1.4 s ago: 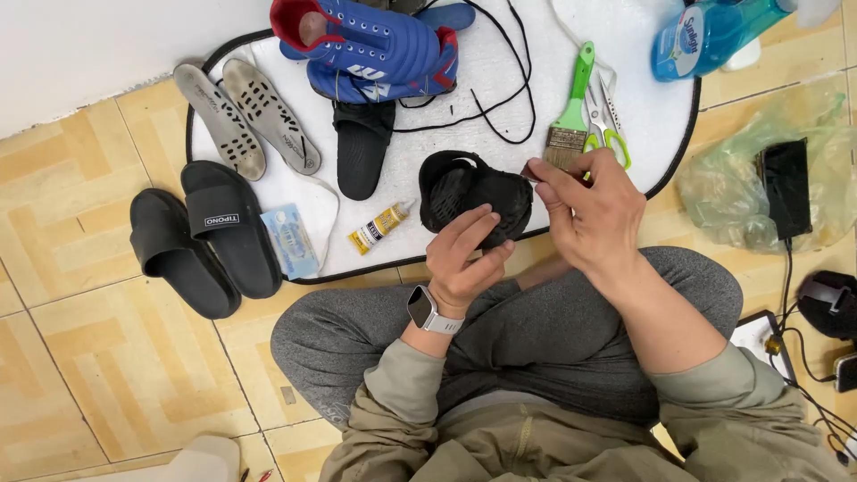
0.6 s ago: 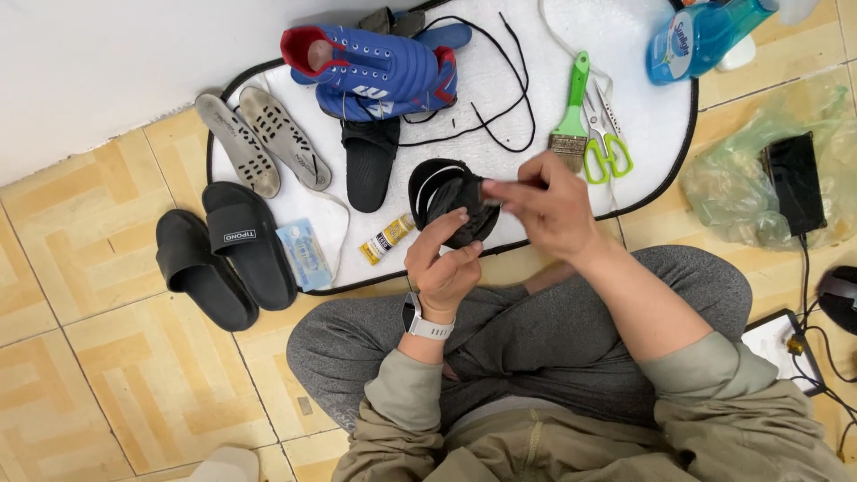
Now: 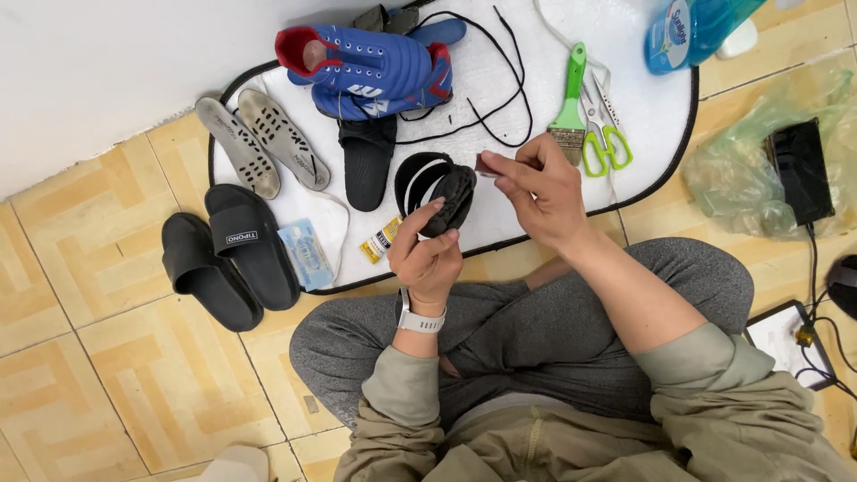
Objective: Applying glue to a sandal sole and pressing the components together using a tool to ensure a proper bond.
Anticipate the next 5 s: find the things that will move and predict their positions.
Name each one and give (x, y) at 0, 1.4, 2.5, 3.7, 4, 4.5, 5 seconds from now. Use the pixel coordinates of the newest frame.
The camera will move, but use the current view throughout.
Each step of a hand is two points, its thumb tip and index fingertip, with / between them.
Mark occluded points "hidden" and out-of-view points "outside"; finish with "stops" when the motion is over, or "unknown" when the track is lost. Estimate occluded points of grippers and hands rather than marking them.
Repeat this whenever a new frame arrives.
black strapped sandal: (438, 195) (387, 154) (440, 194) stops
yellow and white glue tube: (382, 241) (382, 241) (515, 145) (577, 115) (576, 111) (572, 124) (585, 117)
dark red sandpaper strip: (487, 165) (532, 167) stops
left hand: (446, 217)/(458, 235) (344, 139)/(335, 132) (484, 206)/(481, 198) (441, 158)/(432, 138) (491, 198)/(484, 179) (516, 185)/(518, 185) (514, 187)/(520, 189)
right hand: (501, 175)/(481, 153) (435, 224)/(421, 222) (501, 149)/(495, 146) (578, 99)/(557, 100) (572, 101)/(557, 100) (556, 119)/(544, 113) (564, 112)/(553, 106)

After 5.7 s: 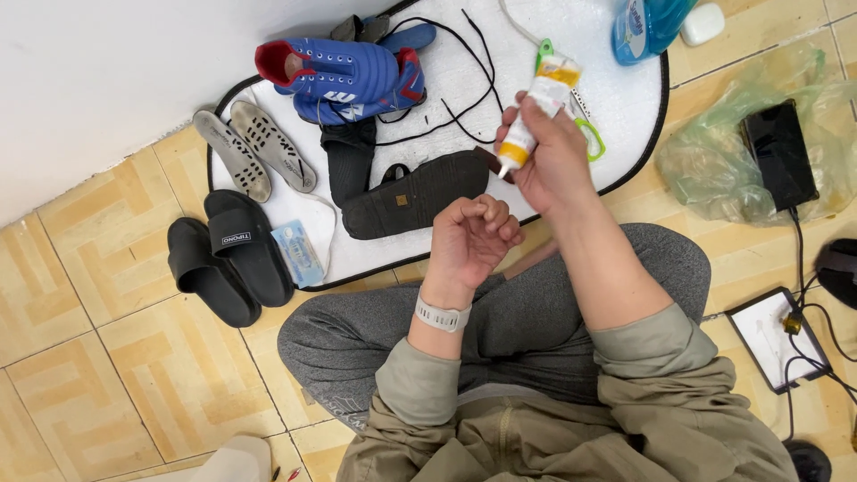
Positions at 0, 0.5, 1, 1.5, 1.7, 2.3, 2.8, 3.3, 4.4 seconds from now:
yellow and white glue tube: (537, 114) (521, 131) (524, 130) (538, 117) (539, 119) (529, 125) (533, 118) (534, 124) (533, 113)
left hand: (481, 204)/(482, 218) (519, 190)/(500, 171) (506, 186)/(504, 187) (502, 193)/(496, 193) (505, 194)/(502, 195) (508, 202)/(508, 208) (452, 155)/(456, 155) (509, 174)/(509, 165) (495, 192)/(492, 202)
right hand: (535, 101)/(525, 98) (526, 106)/(503, 110) (528, 109)/(506, 111) (535, 105)/(523, 101) (535, 106)/(525, 100) (527, 110)/(515, 109) (537, 98)/(515, 95) (538, 102)/(515, 102) (527, 108)/(515, 94)

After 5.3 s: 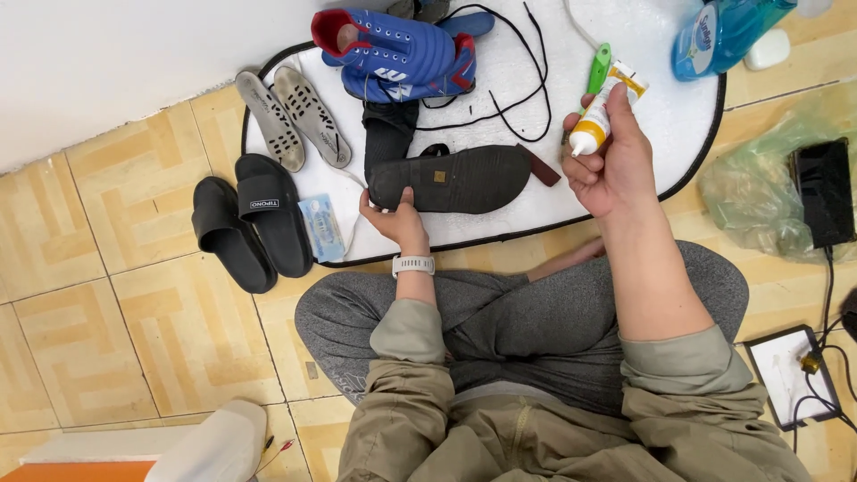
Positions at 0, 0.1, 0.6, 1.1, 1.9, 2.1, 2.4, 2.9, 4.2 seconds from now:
black strapped sandal: (449, 179) (448, 174) (477, 175) (489, 170) (505, 158) (507, 160) (487, 162) (493, 229) (489, 256)
yellow and white glue tube: (605, 110) (600, 106) (607, 104) (577, 116) (573, 120) (569, 123) (585, 120) (608, 172) (600, 169)
left hand: (408, 195)/(367, 190) (406, 187)/(367, 176) (450, 175)/(449, 166) (470, 154)/(463, 143) (491, 152)/(494, 147) (493, 153)/(494, 148) (490, 157)/(486, 144) (484, 209)/(486, 201) (488, 212)/(491, 209)
right hand: (627, 88)/(589, 97) (615, 89)/(584, 99) (606, 108)/(584, 111) (553, 122)/(548, 122) (532, 134)/(552, 112) (525, 134)/(547, 110) (536, 144)/(550, 123) (544, 191)/(569, 161) (544, 194)/(563, 168)

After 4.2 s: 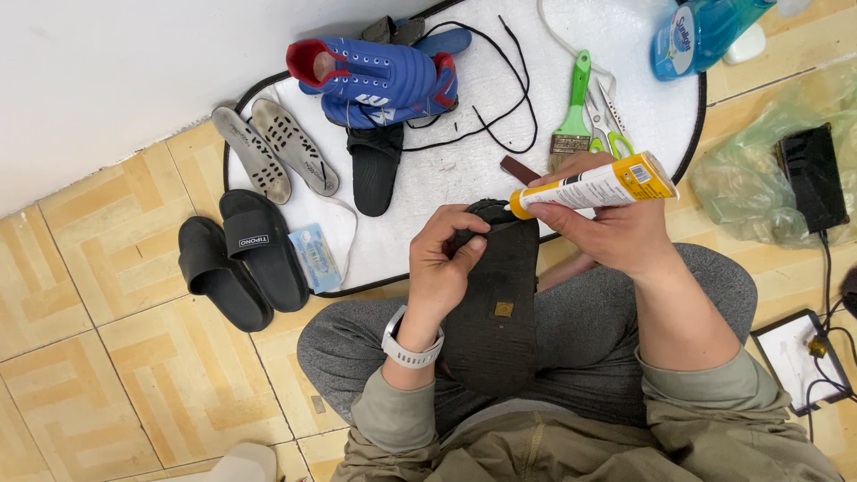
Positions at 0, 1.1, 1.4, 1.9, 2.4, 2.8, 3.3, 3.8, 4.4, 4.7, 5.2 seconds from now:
yellow and white glue tube: (592, 187) (591, 187) (587, 191) (582, 193) (571, 201) (561, 200) (592, 194) (602, 198) (589, 208) (578, 211) (581, 209)
left hand: (482, 234)/(485, 232) (484, 238)/(489, 233) (486, 239)/(491, 234) (491, 242)/(493, 238) (494, 242)/(494, 239) (494, 243)/(497, 239) (491, 243)/(493, 236) (492, 244)/(499, 244) stops
right hand: (537, 215)/(555, 189) (536, 213)/(548, 190) (534, 213)/(546, 191) (529, 214)/(541, 192) (522, 216)/(530, 199) (513, 222)/(516, 203) (545, 220)/(549, 201) (554, 226)/(559, 210) (543, 231)/(549, 214) (532, 229)/(537, 213) (533, 226)/(537, 213)

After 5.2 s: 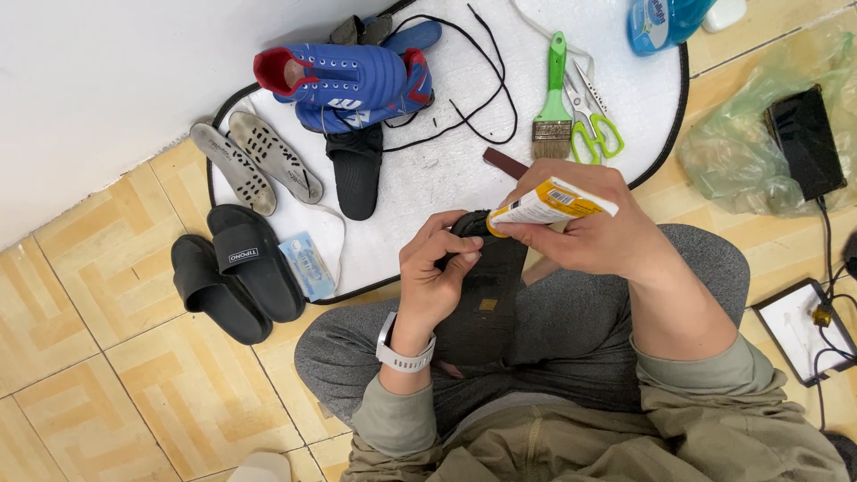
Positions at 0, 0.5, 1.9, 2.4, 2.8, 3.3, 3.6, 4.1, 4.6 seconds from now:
black strapped sandal: (481, 291) (483, 293) (478, 285) (480, 286) (478, 285) (481, 286) (479, 285) (464, 244) (440, 224)
yellow and white glue tube: (550, 206) (543, 205) (554, 188) (539, 192) (554, 188) (559, 186) (567, 182) (581, 182) (580, 189)
left hand: (474, 242)/(482, 244) (476, 244)/(480, 244) (460, 237)/(465, 234) (466, 237)/(469, 237) (460, 239)/(465, 236) (463, 238)/(466, 236) (463, 243)/(466, 243) (449, 245)/(480, 250) (439, 257)/(481, 255)
right hand: (505, 227)/(506, 214) (498, 225)/(499, 212) (504, 214)/(513, 190) (492, 217)/(493, 193) (499, 214)/(512, 185) (510, 215)/(522, 190) (517, 213)/(524, 190) (517, 215)/(527, 190) (517, 218)/(534, 193)

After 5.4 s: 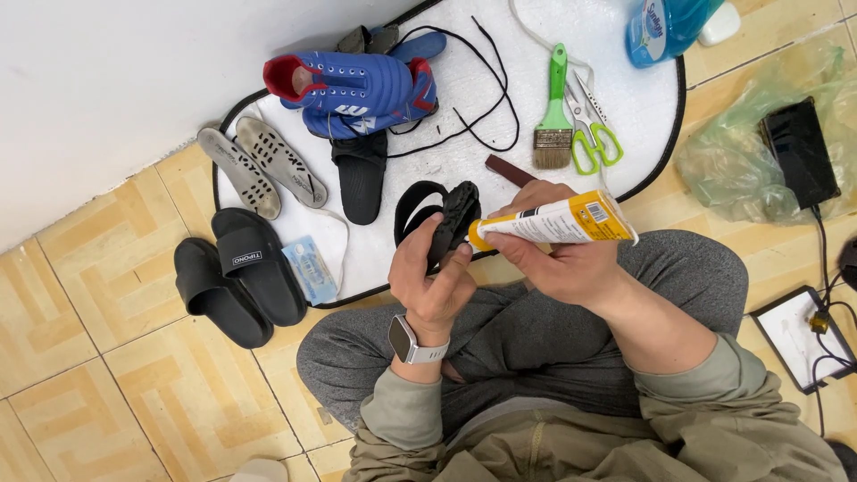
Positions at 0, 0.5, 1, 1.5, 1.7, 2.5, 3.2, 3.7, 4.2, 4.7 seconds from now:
black strapped sandal: (445, 222) (447, 224) (443, 222) (444, 223) (446, 223) (439, 224) (433, 221) (431, 224) (420, 234) (421, 260)
yellow and white glue tube: (552, 222) (549, 218) (549, 220) (564, 198) (567, 192) (552, 220) (540, 235) (549, 223) (567, 124) (508, 111)
left hand: (452, 237)/(472, 244) (460, 239)/(474, 246) (450, 238)/(465, 241) (452, 237)/(467, 241) (452, 239)/(470, 242) (450, 240)/(465, 243) (436, 247)/(462, 259) (430, 251)/(457, 269) (408, 243)/(415, 267) (404, 261)/(357, 266)
right hand: (491, 237)/(511, 212) (493, 234)/(499, 218) (491, 236)/(506, 209) (502, 216)/(526, 191) (503, 207)/(525, 183) (489, 229)/(513, 206) (479, 245)/(501, 223) (490, 235)/(514, 215) (541, 119)/(546, 127) (499, 128)/(518, 109)

